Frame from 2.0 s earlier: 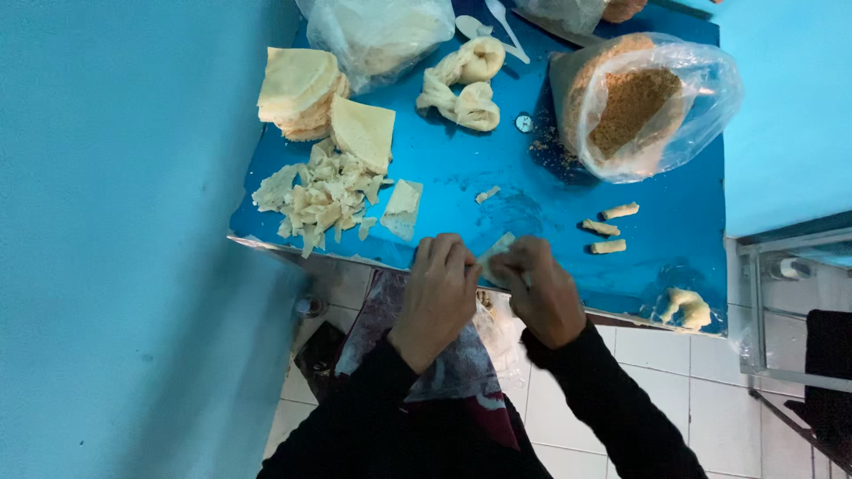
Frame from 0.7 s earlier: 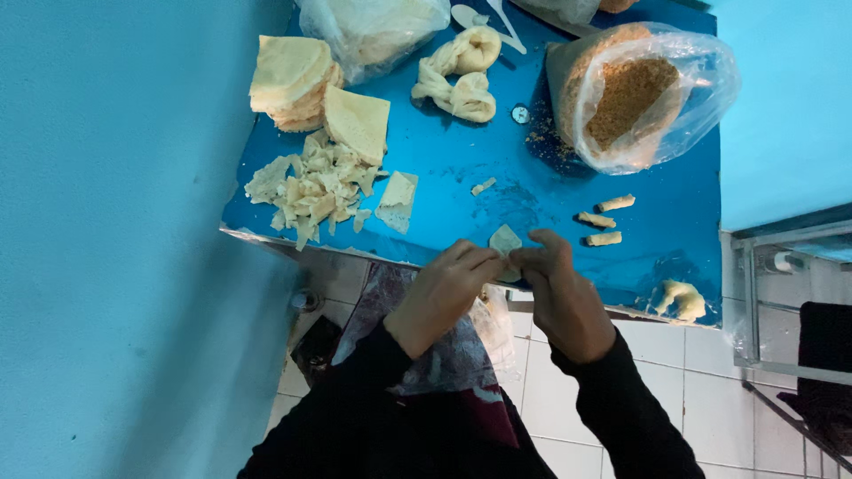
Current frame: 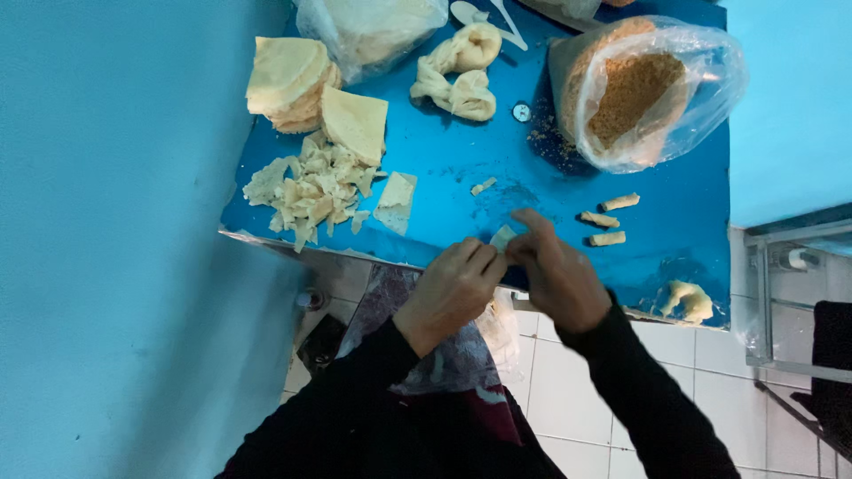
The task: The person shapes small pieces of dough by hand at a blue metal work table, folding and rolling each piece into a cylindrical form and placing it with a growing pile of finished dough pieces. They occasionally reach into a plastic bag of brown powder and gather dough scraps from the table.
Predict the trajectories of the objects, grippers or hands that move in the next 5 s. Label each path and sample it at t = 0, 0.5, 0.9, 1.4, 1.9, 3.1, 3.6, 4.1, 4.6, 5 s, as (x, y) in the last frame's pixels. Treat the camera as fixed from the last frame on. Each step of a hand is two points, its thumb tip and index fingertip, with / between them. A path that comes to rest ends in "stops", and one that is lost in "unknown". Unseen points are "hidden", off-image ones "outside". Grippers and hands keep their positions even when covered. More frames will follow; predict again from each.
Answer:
thin dough wrapper: (503, 245) (506, 245) (504, 237) (503, 247) (588, 223) (616, 212) stops
thin dough wrapper: (395, 202) (395, 202) (395, 202) (395, 202) (413, 205) (478, 230) (501, 248) stops
left hand: (492, 273)/(495, 264) (501, 240)/(490, 236) (486, 259)/(487, 251) (509, 280)/(495, 231) (425, 223)/(417, 224) (458, 228)/(452, 212) (491, 288)/(498, 248) (480, 292)/(499, 261) (468, 284)/(486, 260) (474, 285)/(479, 264)
right hand: (519, 254)/(520, 213) (518, 247)/(519, 193) (517, 251)/(523, 212) (526, 274)/(521, 238) (580, 236)/(590, 214) (526, 268)/(533, 233) (546, 265)/(541, 235) (522, 239)/(500, 212) (639, 137)/(649, 112) (591, 113)/(617, 57)

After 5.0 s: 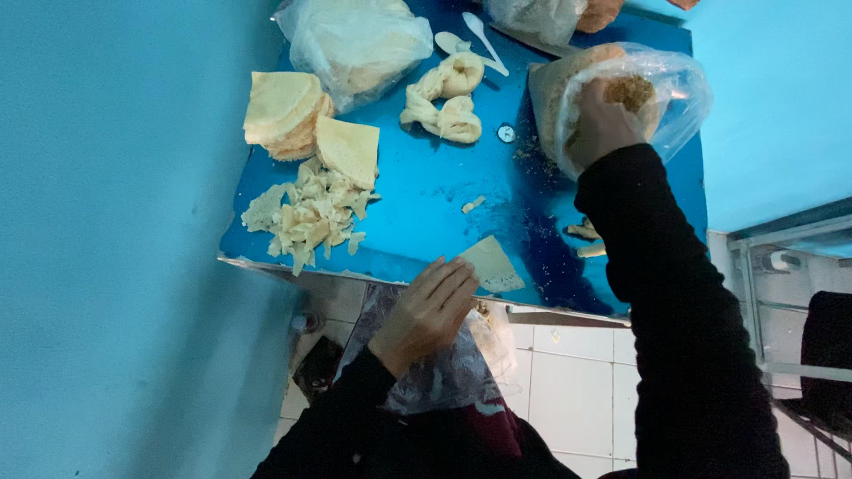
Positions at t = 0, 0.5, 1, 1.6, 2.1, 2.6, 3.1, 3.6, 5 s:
thin dough wrapper: (491, 266) (490, 264) (479, 259) (493, 265) (490, 261) (495, 251) (492, 252) (491, 251) (568, 230)
left hand: (470, 299)/(473, 278) (457, 264)/(450, 255) (460, 266)/(450, 264) (474, 260)/(469, 252) (466, 280)/(488, 264) (479, 262)/(479, 260) (471, 272)/(477, 264) (478, 256)/(475, 252) (333, 169)/(323, 142)
right hand: (573, 130)/(595, 78) (580, 126)/(639, 59) (486, 265)/(497, 253) (526, 275)/(537, 255) (513, 274)/(525, 241) (494, 273)/(509, 236) (496, 274)/(506, 252) (501, 266)/(513, 231) (562, 237)/(570, 204)

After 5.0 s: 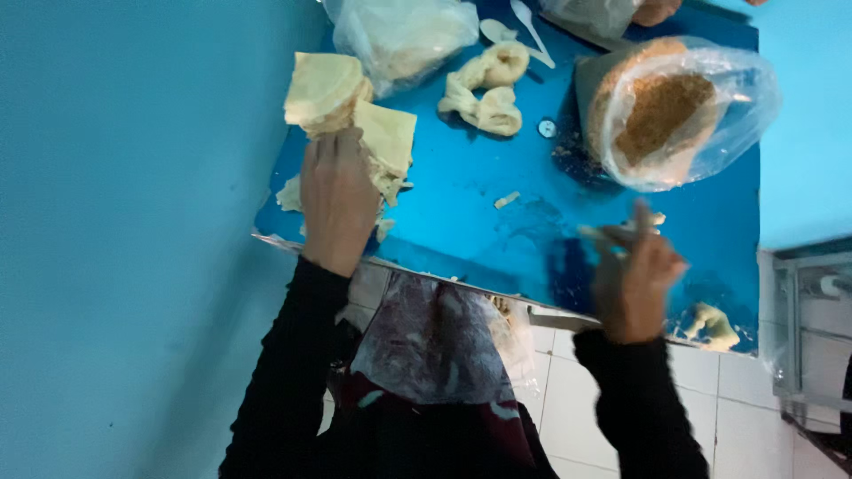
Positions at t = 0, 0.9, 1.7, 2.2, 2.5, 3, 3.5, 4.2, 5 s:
thin dough wrapper: (602, 234) (623, 245) stops
thin dough wrapper: hidden hidden hidden hidden (567, 263) (532, 260) (529, 259) (529, 260) (513, 259)
thin dough wrapper: hidden hidden (512, 249) (511, 259) (465, 246) (426, 220) stops
left hand: (365, 156)/(358, 128) (377, 158)/(365, 111) (492, 257)/(503, 233) (493, 272)/(499, 232) (457, 237)/(462, 228) (502, 291)/(513, 272) (489, 291)/(509, 273) (495, 297)/(507, 273) (499, 267)/(487, 261)
right hand: (594, 241)/(607, 206) (419, 109)/(438, 71) (515, 269)/(556, 230) (522, 275)/(558, 237) (599, 259)/(612, 228) (576, 272)/(555, 228) (566, 246)/(548, 229) (612, 118)/(649, 76) (517, 266)/(532, 241)

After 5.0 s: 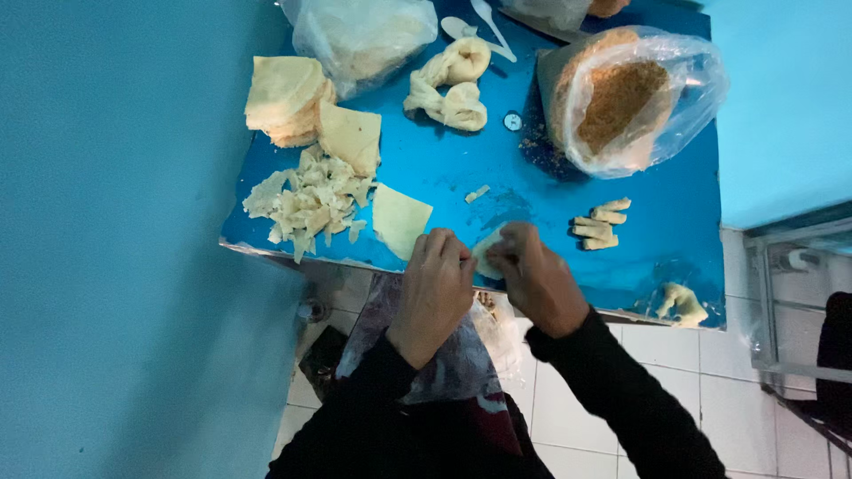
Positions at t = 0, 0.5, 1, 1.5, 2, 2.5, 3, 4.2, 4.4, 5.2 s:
thin dough wrapper: (490, 253) (508, 254) (510, 254) (506, 256) (506, 246) (510, 242) (510, 239) (506, 235) (506, 234) (627, 233)
left hand: (477, 262)/(464, 256) (481, 258)/(473, 257) (484, 270)/(497, 255) (477, 278)/(496, 259) (491, 264)/(496, 252) (487, 267)/(492, 257) (492, 242)/(495, 238) (515, 256)/(496, 195) (429, 227)/(415, 209) (399, 223)/(380, 190)
right hand: (495, 259)/(508, 234) (539, 264)/(557, 225) (542, 269)/(551, 224) (540, 264)/(545, 219) (515, 271)/(527, 212) (518, 271)/(524, 228) (517, 255)/(525, 208) (540, 269)/(526, 214) (513, 248)/(529, 192) (414, 224)/(425, 176)

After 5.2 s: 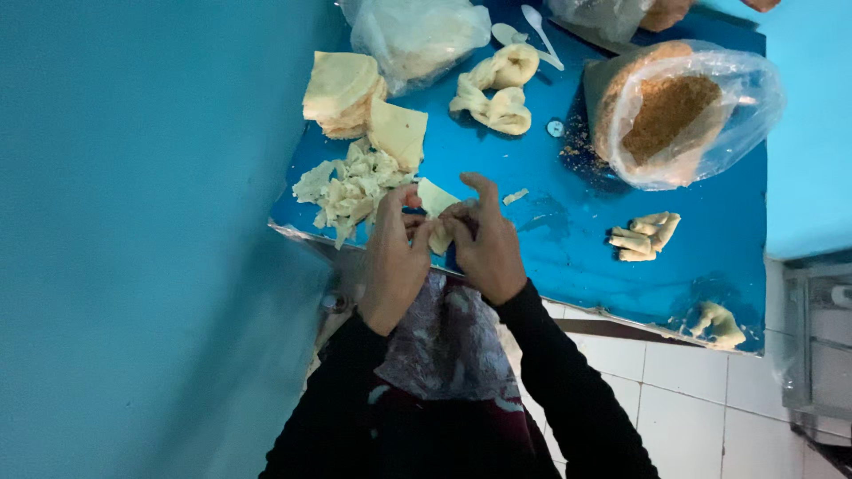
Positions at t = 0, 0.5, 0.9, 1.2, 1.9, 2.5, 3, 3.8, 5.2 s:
thin dough wrapper: hidden (502, 213) (528, 255) (532, 256) (531, 256) (531, 258) (533, 258) (528, 256) (540, 249)
left hand: (433, 221)/(417, 188) (421, 231)/(428, 205) (480, 264)/(498, 237) (515, 308)/(531, 282) (504, 299)/(532, 281) (505, 300)/(531, 285) (498, 259)/(492, 240) (507, 252)/(497, 255) (521, 261)/(525, 253)
right hand: (448, 223)/(463, 177) (529, 209)/(538, 173) (547, 279)/(539, 243) (600, 270)/(554, 229) (593, 279)/(578, 270) (624, 128)/(659, 87) (647, 127)/(710, 71) (555, 273)/(552, 240) (539, 277)/(555, 232)

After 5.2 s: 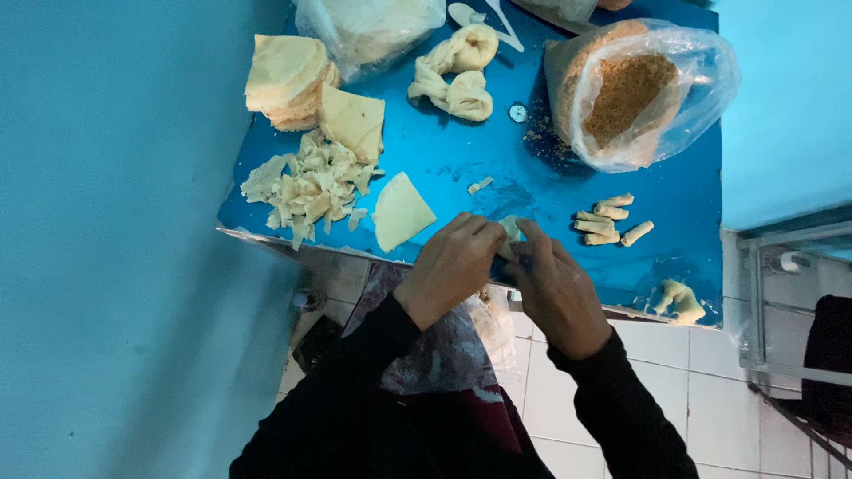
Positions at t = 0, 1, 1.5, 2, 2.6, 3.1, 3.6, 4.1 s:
thin dough wrapper: (509, 237) (503, 239) (505, 243) (510, 233) (623, 211) (611, 213) (611, 213) hidden
thin dough wrapper: (401, 213) (401, 213) (401, 213) (401, 213) (401, 213) (425, 209) (485, 232) (564, 169)
left hand: (491, 250)/(495, 241) (499, 232)/(493, 223) (487, 258)/(493, 249) (516, 255)/(508, 203) (345, 178)/(351, 160) (408, 197)/(396, 177) (473, 227)/(483, 226) (438, 246)/(448, 231)
right hand: (510, 265)/(523, 219) (517, 245)/(526, 199) (521, 259)/(532, 215) (534, 264)/(528, 217) (638, 221)/(653, 187) (454, 213)/(466, 171) (493, 242)/(527, 175) (571, 209)/(564, 173)

